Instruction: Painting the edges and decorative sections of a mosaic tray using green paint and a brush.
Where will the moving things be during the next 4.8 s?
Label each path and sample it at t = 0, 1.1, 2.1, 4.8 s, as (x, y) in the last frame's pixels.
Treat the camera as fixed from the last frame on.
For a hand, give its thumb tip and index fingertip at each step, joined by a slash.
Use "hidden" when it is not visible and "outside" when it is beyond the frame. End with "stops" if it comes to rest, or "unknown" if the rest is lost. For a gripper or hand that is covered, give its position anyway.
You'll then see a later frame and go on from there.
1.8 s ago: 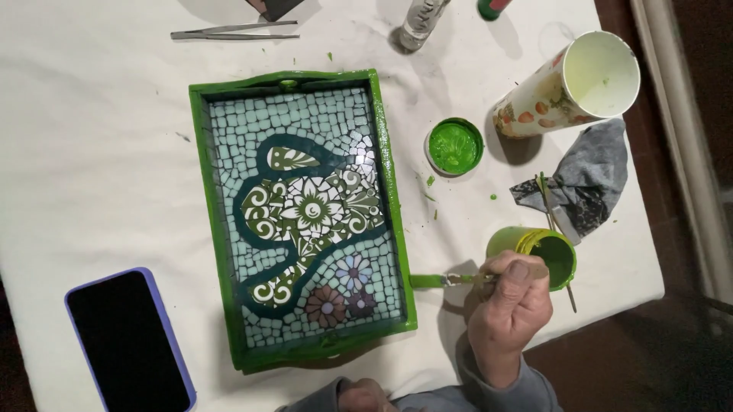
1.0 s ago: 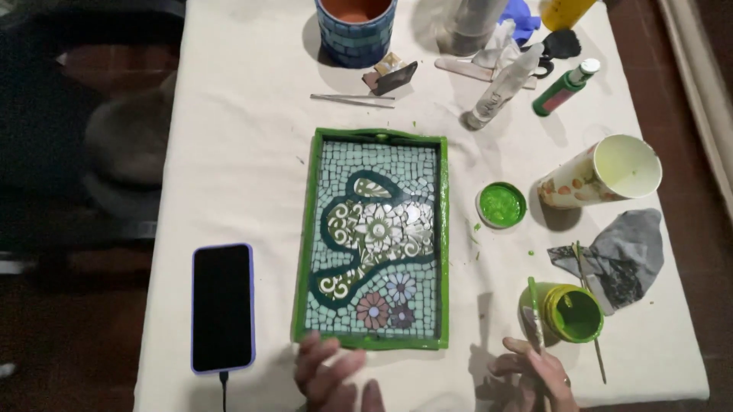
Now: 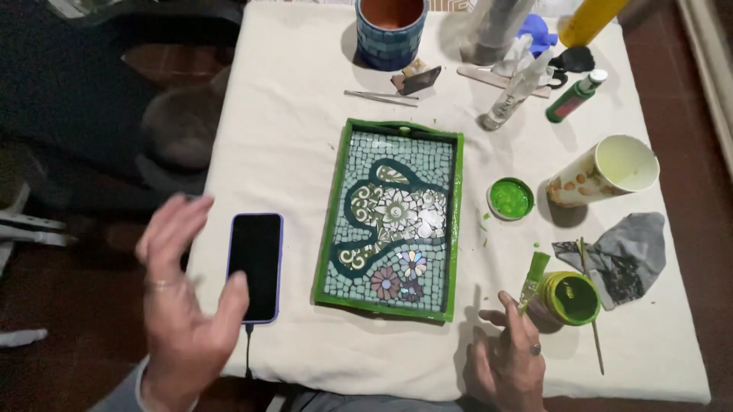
flat paintbrush with green bristles: (526, 301) (516, 302) (517, 306) (460, 307)
green mosaic tray: (392, 219) (379, 218) (381, 217) (366, 160)
left hand: (234, 284)/(204, 215) (358, 120)/(397, 47) (369, 115)/(401, 50) unknown
right hand: (478, 339)/(509, 302) (469, 323)/(505, 302) (470, 325)/(504, 304) (464, 332)/(464, 314)

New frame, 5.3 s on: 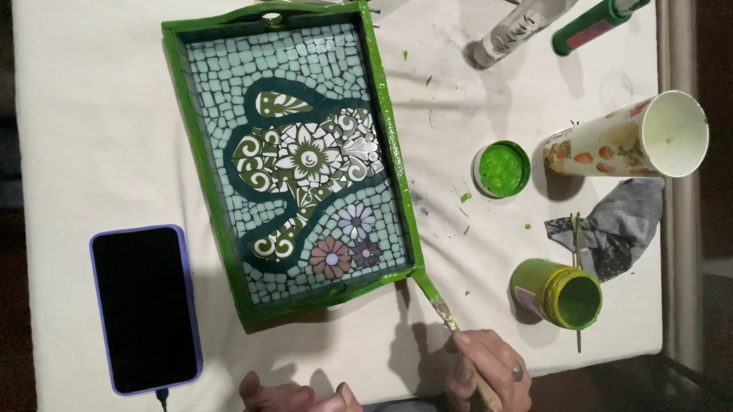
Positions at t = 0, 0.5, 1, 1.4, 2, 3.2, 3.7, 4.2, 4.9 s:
flat paintbrush with green bristles: (454, 327) (443, 332) (429, 328) (450, 325) (405, 338) (404, 348) (390, 352) (372, 345) (393, 344)
right hand: (458, 363)/(459, 340) (437, 367)/(448, 347) (417, 360)/(433, 335) (442, 348)/(451, 331) (406, 373)/(411, 346) (412, 382)/(412, 358) (402, 384)/(394, 359) (375, 384)/(378, 360) (405, 377)/(403, 349)

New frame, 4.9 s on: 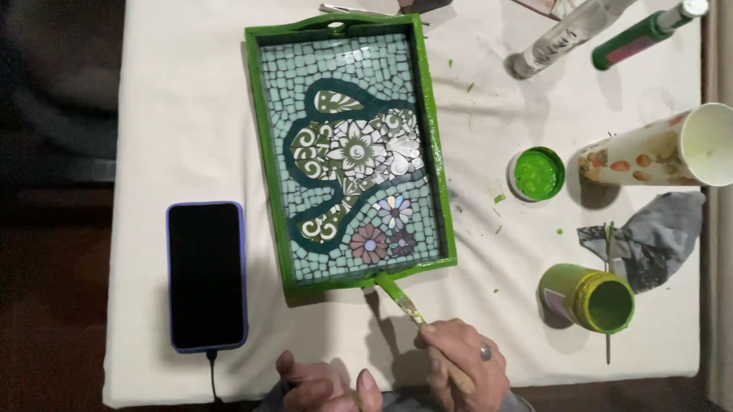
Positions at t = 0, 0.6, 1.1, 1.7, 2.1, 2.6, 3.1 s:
flat paintbrush with green bristles: (421, 324) (430, 326) (444, 319) (450, 319) (454, 317) (460, 307) (456, 256)
left hand: (359, 377)/(343, 394) (346, 375)/(329, 392) (340, 380)/(315, 382) (347, 375)/(325, 384) (349, 372)/(316, 378) (354, 367)/(346, 386) (353, 369)/(343, 389)
right hand: (433, 355)/(431, 328) (431, 358)/(434, 333) (436, 344)/(446, 324) (453, 344)/(453, 324) (461, 342)/(459, 322) (471, 325)/(463, 311) (478, 244)/(464, 248)

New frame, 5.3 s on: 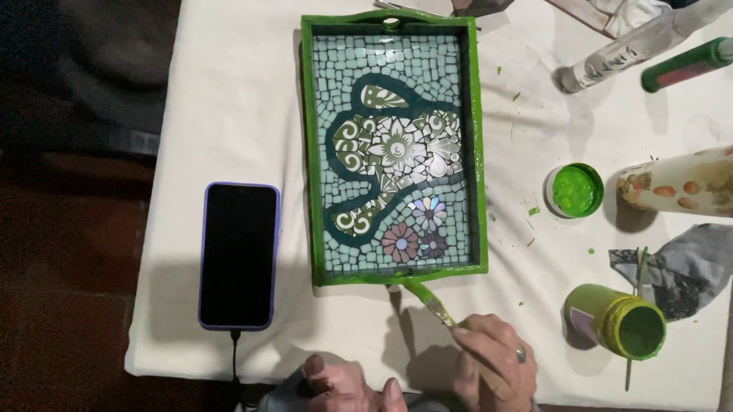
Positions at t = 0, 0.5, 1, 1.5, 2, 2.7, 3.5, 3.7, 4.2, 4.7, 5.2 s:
flat paintbrush with green bristles: (454, 327) (438, 340) (404, 319) (513, 339) (587, 339) (567, 349) (615, 301) (612, 306) (588, 304) (598, 307) (586, 309)
right hand: (460, 350)/(461, 333) (442, 360)/(443, 346) (413, 344)/(414, 327) (540, 370)/(536, 354) (586, 360)/(601, 357) (548, 366)/(577, 376) (509, 311)/(600, 292) (525, 325)/(593, 299) (521, 320)/(569, 306) (530, 327)/(576, 312) (525, 323)/(568, 311)

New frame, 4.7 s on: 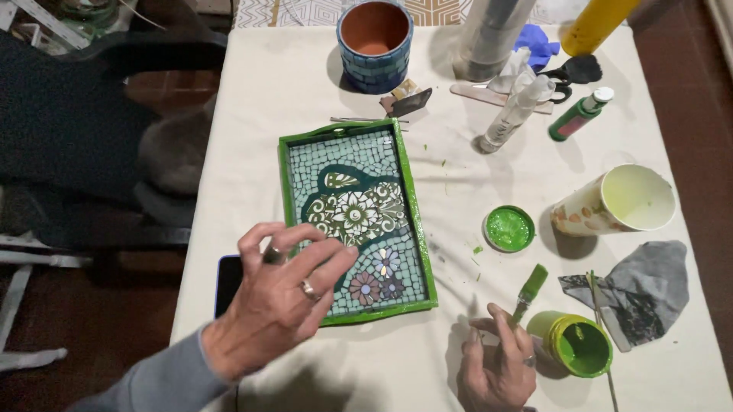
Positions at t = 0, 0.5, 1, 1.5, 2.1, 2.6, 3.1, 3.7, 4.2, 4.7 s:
flat paintbrush with green bristles: (520, 310) (517, 316) (520, 320) (522, 327) (543, 338) (530, 320) (534, 324) (544, 339) (532, 336) outside
thin paintbrush: (604, 341) (604, 341) (604, 341) (604, 341) (604, 341) (604, 341) (604, 341) (604, 341) (604, 341) (623, 349)
left hand: (338, 278)/(353, 250) (302, 299)/(302, 249) (397, 213)/(428, 222) (417, 258)/(447, 297) (420, 291)/(452, 327) (430, 302)/(465, 316) (441, 293)/(483, 303) (451, 284)/(489, 294) (433, 294)/(461, 303) (442, 289)/(467, 291)
right hand: (474, 338)/(498, 314) (475, 338)/(499, 317) (474, 337)/(499, 321) (470, 342)/(501, 329) (480, 345)/(519, 335) (491, 342)/(508, 327) (491, 342)/(514, 330) (498, 349)/(522, 343) (495, 360)/(510, 343) outside/(663, 404)

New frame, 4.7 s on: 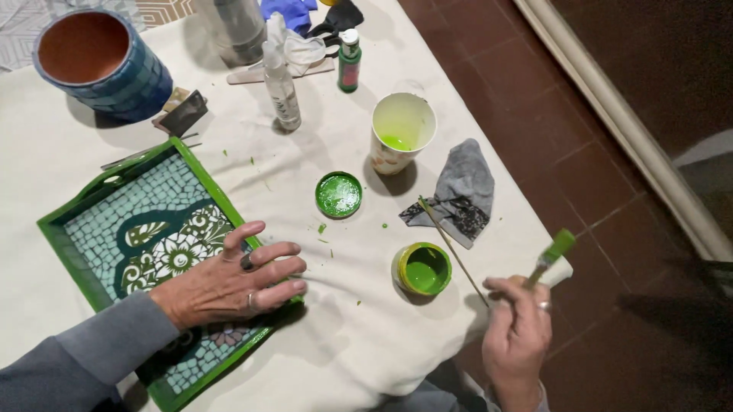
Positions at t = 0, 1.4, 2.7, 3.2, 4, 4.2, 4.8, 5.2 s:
flat paintbrush with green bristles: (535, 276) (377, 329) (482, 212) (422, 319) (358, 276) (350, 283) (346, 283) (355, 285)
thin paintbrush: (456, 254) (355, 340) (477, 225) (457, 246) stops
green-tipped palette knife: hidden hidden hidden (379, 356) (331, 311) (324, 317) (323, 314) (317, 316)
left hand: (282, 293)/(298, 286) (288, 287)/(284, 266) (296, 288)/(287, 255) (281, 285)/(283, 274) (284, 289)/(283, 277) (279, 286)/(285, 284) (263, 285)/(283, 274) (277, 294)/(291, 289)
right hand: (495, 302)/(489, 285) (375, 357)/(375, 350) (456, 240)/(467, 209) (408, 355)/(402, 326) (335, 321)/(338, 298) (329, 328)/(330, 309) (338, 332)/(326, 314) (337, 327)/(327, 314)

